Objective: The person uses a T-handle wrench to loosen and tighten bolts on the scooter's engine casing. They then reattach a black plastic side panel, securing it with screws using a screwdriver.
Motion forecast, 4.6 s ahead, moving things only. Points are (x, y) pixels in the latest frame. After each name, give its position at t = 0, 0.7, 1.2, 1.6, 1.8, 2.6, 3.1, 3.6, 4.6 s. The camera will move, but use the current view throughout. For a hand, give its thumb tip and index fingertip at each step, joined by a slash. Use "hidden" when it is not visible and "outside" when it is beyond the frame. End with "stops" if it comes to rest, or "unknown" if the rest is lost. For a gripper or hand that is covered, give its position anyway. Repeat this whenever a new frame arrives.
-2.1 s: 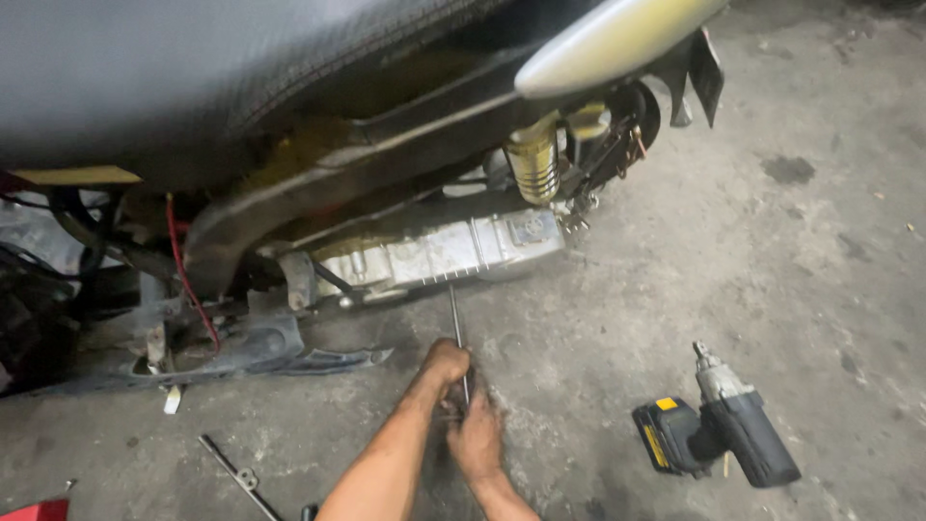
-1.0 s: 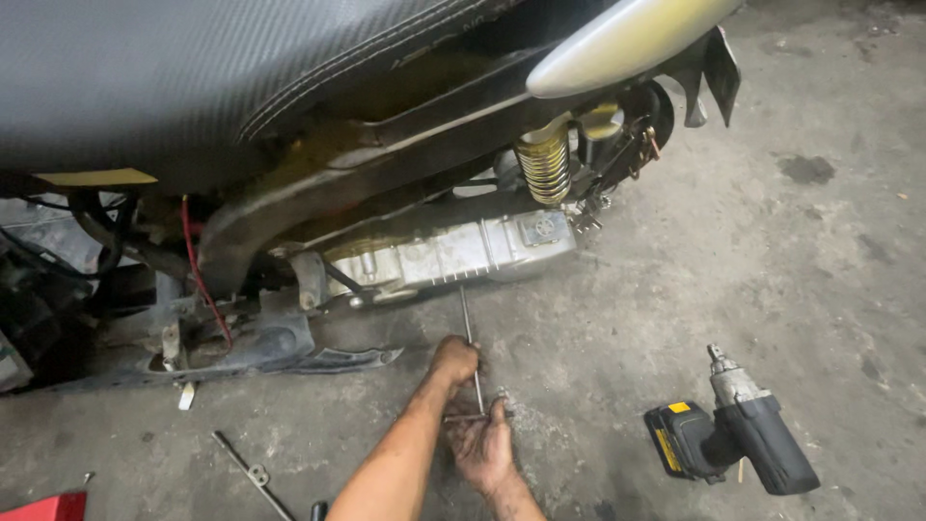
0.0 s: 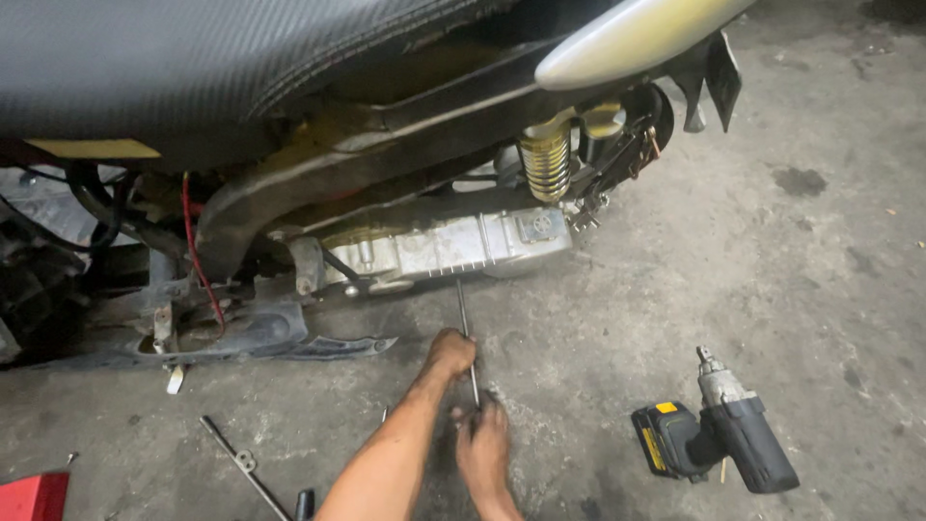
right hand: (462, 410)/(488, 397) (461, 388)/(444, 396) (461, 394)/(462, 396) (479, 400)/(486, 400) (465, 399)/(474, 397) (475, 401)/(447, 407) (465, 416)/(480, 407) (479, 392)/(444, 391) (473, 409)/(488, 407)

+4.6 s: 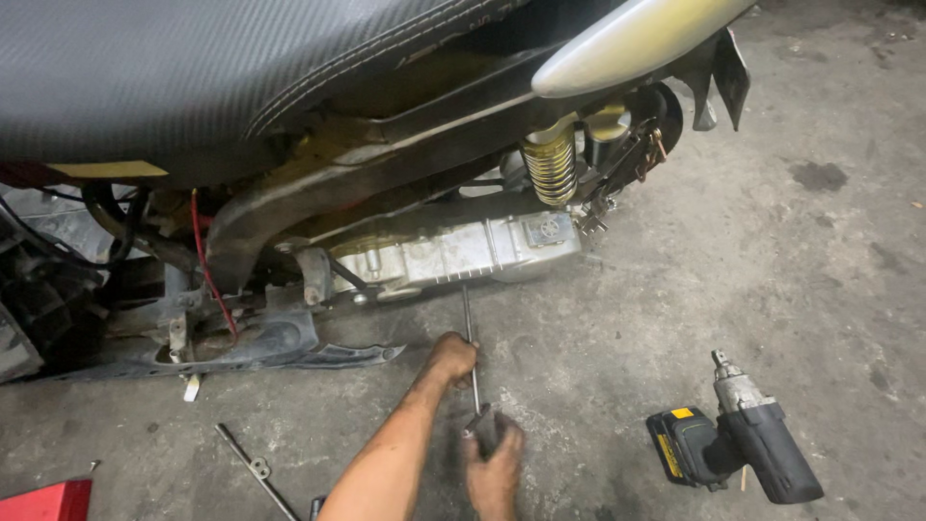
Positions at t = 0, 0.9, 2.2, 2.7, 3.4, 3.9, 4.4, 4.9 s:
left hand: (479, 339)/(472, 358) (476, 342)/(465, 350) (470, 312)/(466, 313) (454, 298)/(453, 292) (444, 303)/(444, 291) (454, 298)/(454, 286) (444, 297)/(446, 288) (445, 294)/(450, 285)
right hand: (485, 414)/(501, 412) (454, 415)/(476, 405) (478, 411)/(469, 399) (483, 391)/(473, 381) (480, 405)/(474, 406) (476, 419)/(476, 410) (482, 407)/(477, 402) (485, 409)/(479, 398)

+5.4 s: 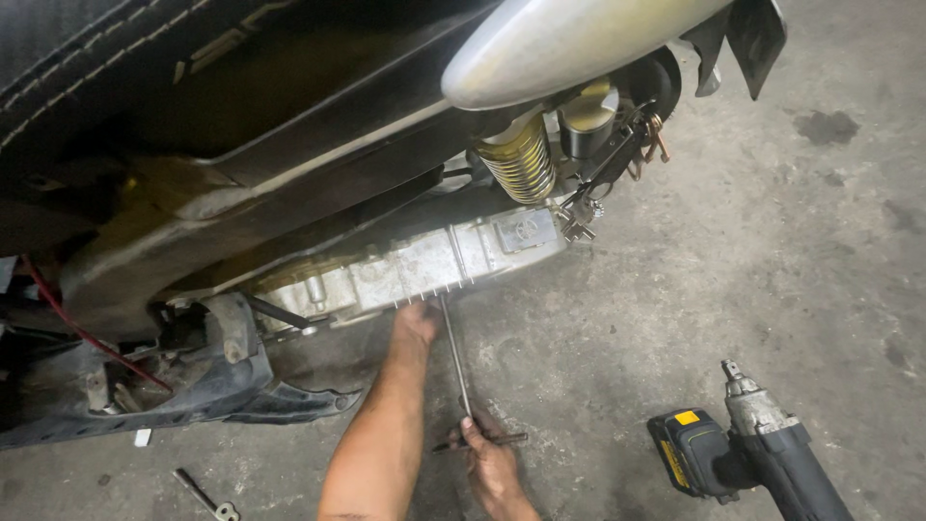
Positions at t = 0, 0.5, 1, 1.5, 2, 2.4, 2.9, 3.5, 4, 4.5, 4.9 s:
long metal T-handle wrench: (459, 373) (459, 369) (457, 374) (460, 367) (466, 368) (466, 369) (466, 374) (463, 371) (460, 371) (468, 385) (495, 438)
left hand: (422, 289)/(423, 277) (419, 295)/(420, 279) (435, 298)/(434, 284) (465, 408)/(458, 400) (461, 441)/(462, 427) (456, 439)/(460, 425) (466, 450)/(461, 440) (466, 449)/(461, 439) (462, 441)/(456, 439) (464, 474)/(453, 449) (302, 467)/(271, 476)
right hand: (464, 422)/(461, 407) (470, 410)/(464, 405) (477, 400)/(453, 411) (482, 393)/(469, 407) (474, 414)/(488, 430) (465, 405)/(480, 394) (468, 401)/(474, 392) (463, 398)/(471, 389) (460, 397)/(470, 382) (480, 432)/(486, 418) (496, 397)/(499, 354)

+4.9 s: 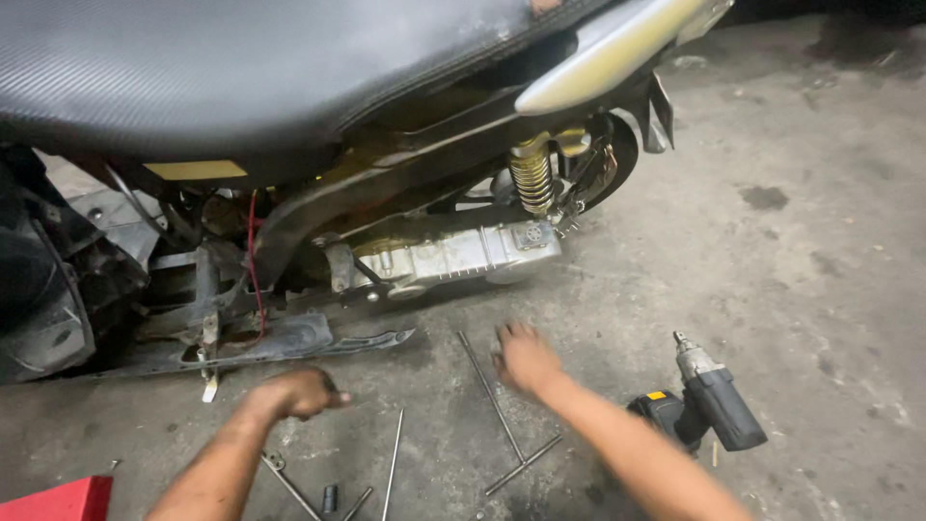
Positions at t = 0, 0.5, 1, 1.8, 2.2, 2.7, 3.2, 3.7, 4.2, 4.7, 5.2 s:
black plastic footboard side panel: (65, 253) (65, 253) (65, 253) (65, 253) (65, 253) (65, 253) (65, 253) outside (7, 158) (4, 205) (161, 242)
left hand: (350, 398)/(320, 411) (281, 415)/(265, 426) (243, 423)/(242, 419) (240, 362)/(207, 317) (241, 361)/(217, 320) (236, 363)/(217, 319) (240, 377)/(216, 321) (131, 265)/(116, 269) (87, 186)/(14, 178) (149, 292)/(54, 269) (213, 326)/(143, 297)
right hand: (498, 359)/(500, 329) (451, 328)/(480, 270) (490, 385)/(485, 354) (500, 383)/(500, 360) (492, 386)/(491, 363) (492, 390)/(495, 366) (424, 342)/(431, 337) (420, 318)/(427, 326) (420, 311)/(425, 325) (424, 314)/(425, 333) (417, 343)/(430, 339)

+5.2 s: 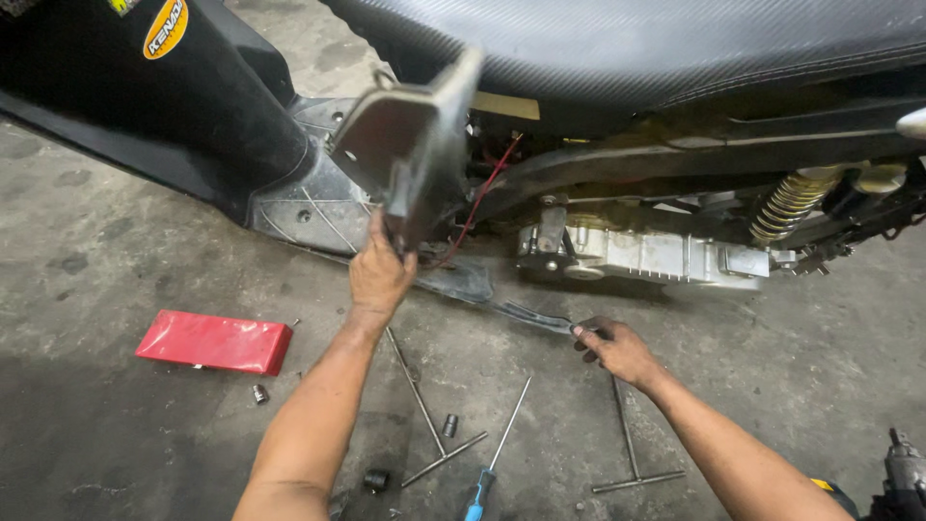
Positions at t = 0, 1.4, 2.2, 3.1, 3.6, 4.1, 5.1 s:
black plastic footboard side panel: (415, 162) (438, 174) (426, 176) (377, 170) (387, 177) (430, 206) (498, 243)
left hand: (409, 248)/(371, 204) (415, 258)/(384, 208) (410, 263)/(379, 209) (409, 260)/(376, 219) (410, 264)/(376, 219) (421, 269)/(392, 222) (450, 221)/(400, 192)
right hand: (577, 331)/(582, 331) (465, 248)/(468, 239) (468, 245)/(475, 244) (459, 252)/(460, 246) (459, 249)/(471, 243) (456, 266)/(458, 264) (565, 255)/(558, 256)

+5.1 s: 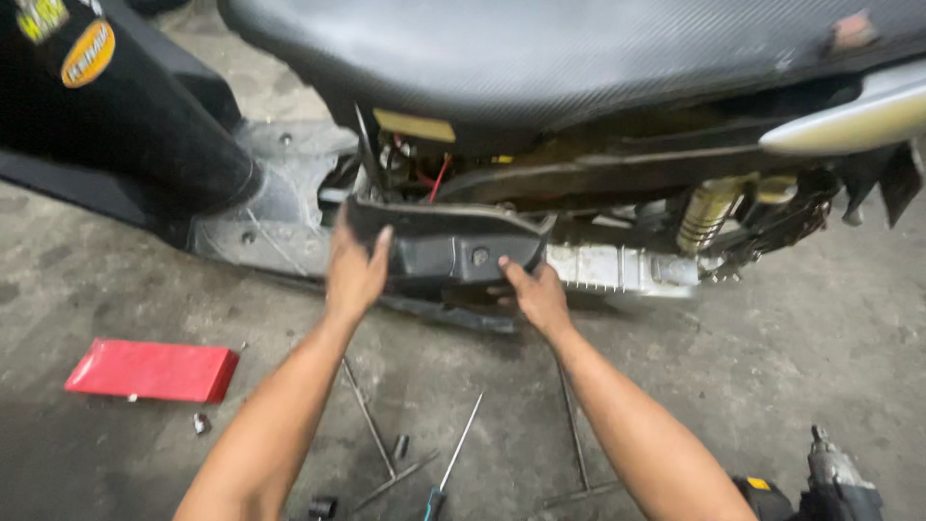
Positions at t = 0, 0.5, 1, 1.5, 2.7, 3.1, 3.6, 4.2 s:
black plastic footboard side panel: (444, 250) (437, 247) (442, 228) (454, 227) (418, 246) (395, 244) stops
small metal screw: hidden hidden hidden hidden (492, 252) (492, 238) (473, 262) (474, 259)
left hand: (394, 231)/(344, 204) (373, 298)/(352, 284) (282, 437)/(283, 430) (253, 396)/(254, 386) (492, 254)/(484, 250) (483, 243)/(487, 234) (462, 259)/(468, 248) (468, 262)/(470, 253)
right hand: (504, 259)/(501, 262) (500, 261)/(509, 277) (508, 250)/(527, 260) (519, 253)/(546, 261) (505, 261)/(500, 282) (496, 221)/(495, 227) (480, 268)/(482, 257) (481, 264)/(480, 256)

